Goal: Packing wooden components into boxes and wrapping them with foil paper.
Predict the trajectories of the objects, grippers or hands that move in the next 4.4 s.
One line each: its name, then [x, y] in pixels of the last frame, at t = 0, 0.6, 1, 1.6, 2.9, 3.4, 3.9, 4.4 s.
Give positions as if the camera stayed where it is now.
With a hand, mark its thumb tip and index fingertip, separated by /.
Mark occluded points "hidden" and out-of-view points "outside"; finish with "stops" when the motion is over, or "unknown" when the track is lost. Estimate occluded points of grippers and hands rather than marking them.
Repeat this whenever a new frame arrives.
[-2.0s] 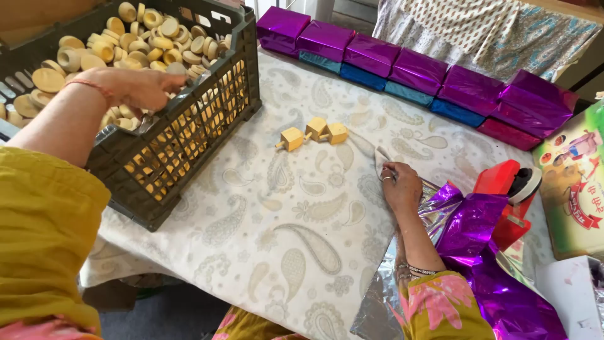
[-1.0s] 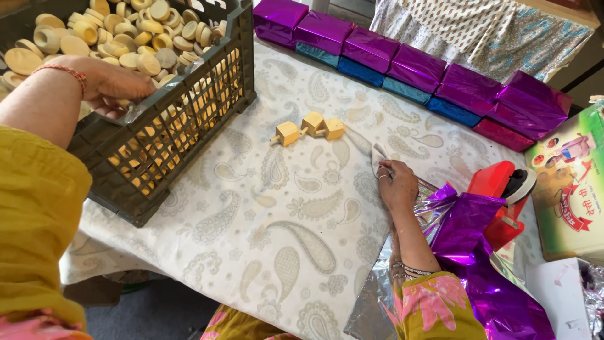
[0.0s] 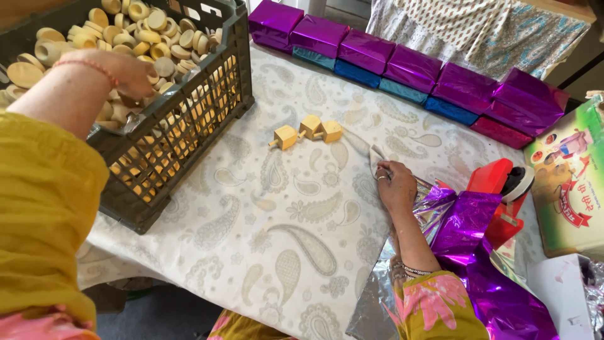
white wiping cloth: [376, 159] [376, 163] [376, 161] [376, 163] [376, 165] [378, 165] [376, 166] [351, 167]
handful of wooden discs: hidden hidden hidden hidden [186, 7] [359, 176] [350, 174] [346, 178]
left hand: [145, 94]/[159, 69] [173, 96]/[196, 84] [159, 125]/[182, 110] [137, 122]/[162, 105] [176, 21]/outside [348, 184]/[364, 176] [347, 175]/[350, 160] [348, 185]/[347, 173]
right hand: [379, 170]/[380, 164] [380, 173]/[381, 168] [380, 173]/[381, 168] [380, 176]/[380, 170] [380, 176]/[380, 172] [381, 175]/[382, 171] [380, 176]/[380, 171] [358, 178]/[356, 168]

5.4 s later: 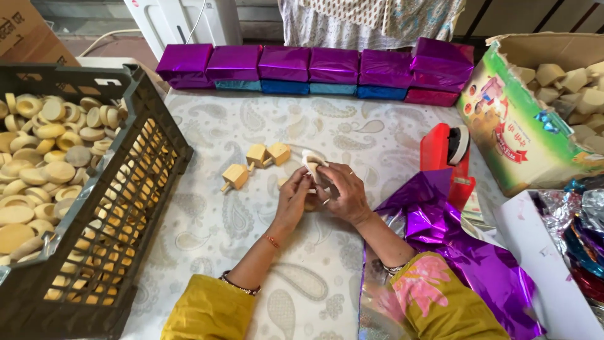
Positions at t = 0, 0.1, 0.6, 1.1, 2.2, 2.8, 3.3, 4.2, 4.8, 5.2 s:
white wiping cloth: [311, 164] [309, 164] [318, 163] [312, 168] [336, 209] [328, 195] [328, 197] [337, 200] [332, 209] [331, 199]
round wooden disc: [309, 177] [306, 177] [307, 174] [305, 172] [312, 176] [268, 168] stops
round wooden disc: hidden hidden hidden hidden hidden hidden [274, 171] [293, 171] [295, 173] [281, 175]
left hand: [305, 178]/[311, 166] [311, 180]/[316, 170] [303, 176]/[308, 166] [309, 182]/[307, 164] [313, 187]/[314, 167] [270, 175]/[268, 159] [293, 183]/[283, 159] [310, 185]/[310, 166] [310, 182]/[309, 166] [269, 172]/[271, 163]
right hand: [318, 185]/[321, 166] [318, 186]/[320, 166] [330, 173]/[325, 162] [322, 182]/[312, 173] [327, 186]/[316, 180] [327, 182]/[318, 173] [326, 180]/[318, 170] [335, 178]/[326, 172] [324, 187]/[314, 181] [329, 177]/[322, 171]

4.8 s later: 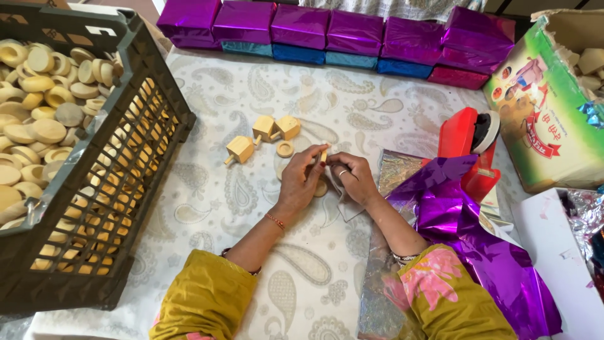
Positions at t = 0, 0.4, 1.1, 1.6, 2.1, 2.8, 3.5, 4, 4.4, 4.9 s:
white wiping cloth: [343, 192] [344, 181] [345, 182] [344, 181] [337, 166] [336, 168] [343, 185] [342, 185] [342, 186] [343, 191]
round wooden disc: [324, 156] [297, 157] [253, 160] stops
round wooden disc: [310, 158] [310, 158] [314, 160] [317, 161] [322, 158] [321, 156] [281, 147] stops
handful of wooden discs: [319, 187] [319, 187] [319, 187] [319, 187] [319, 187] [319, 187] [319, 187] [316, 190] [328, 196] [322, 196]
left hand: [324, 162]/[324, 145] [280, 149]/[282, 139] [319, 169]/[320, 162] [312, 168]/[321, 154] [314, 161]/[319, 147] [322, 163]/[323, 146] [276, 146]/[275, 136] [286, 183]/[296, 174] [328, 201]/[323, 182] [333, 211]/[324, 186]
right hand: [337, 168]/[327, 161] [343, 159]/[336, 151] [343, 159]/[337, 151] [342, 159]/[335, 150] [327, 163]/[329, 152] [330, 164]/[328, 155] stops

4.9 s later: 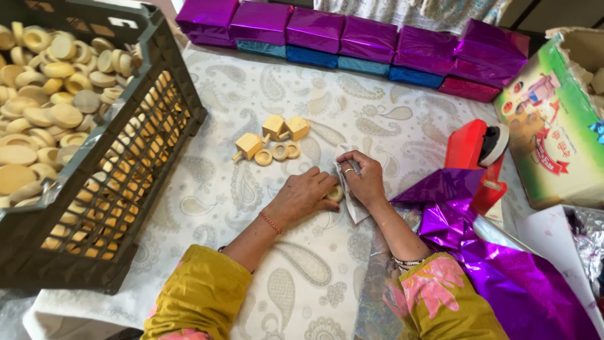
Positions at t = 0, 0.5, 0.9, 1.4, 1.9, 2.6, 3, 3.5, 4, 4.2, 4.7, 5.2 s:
white wiping cloth: [350, 194] [347, 189] [346, 190] [347, 189] [358, 136] [393, 117] [432, 129] [421, 154] stops
handful of wooden discs: [333, 193] [139, 71] hidden hidden hidden hidden hidden hidden hidden hidden hidden hidden
left hand: [339, 212]/[332, 187] [185, 74]/[140, 56] [235, 117]/[227, 105] [332, 208]/[333, 181] [331, 209]/[333, 186] [330, 208]/[335, 182] [329, 208]/[333, 185] [299, 165]/[300, 157] [306, 179]/[305, 186] [309, 179]/[311, 185] [314, 184]/[317, 178] [317, 187]/[320, 180]
right hand: [345, 164]/[341, 160] [341, 162]/[337, 159] [341, 165]/[337, 161] [343, 163]/[340, 160] [339, 166]/[353, 134] [365, 154]/[390, 126] [385, 150]/[418, 129] [316, 186]/[313, 173] [300, 220]/[297, 209] [300, 219]/[300, 209] [304, 218]/[300, 210] [306, 216]/[310, 209]

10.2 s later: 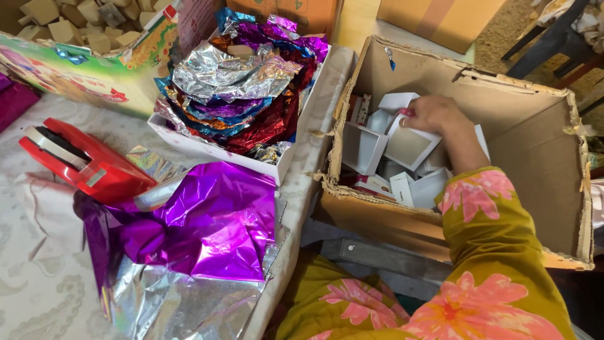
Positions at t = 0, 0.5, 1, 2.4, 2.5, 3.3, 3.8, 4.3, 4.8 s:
white wiping cloth: [49, 215] [49, 215] [49, 215] [19, 227] [2, 269] outside [5, 299] outside [30, 273]
small floral-printed box: [409, 144] [411, 102] hidden outside [29, 333] [25, 330] [35, 334] [36, 329] [36, 339]
right hand: [403, 127]/[413, 116] [426, 83]/[430, 68] unknown

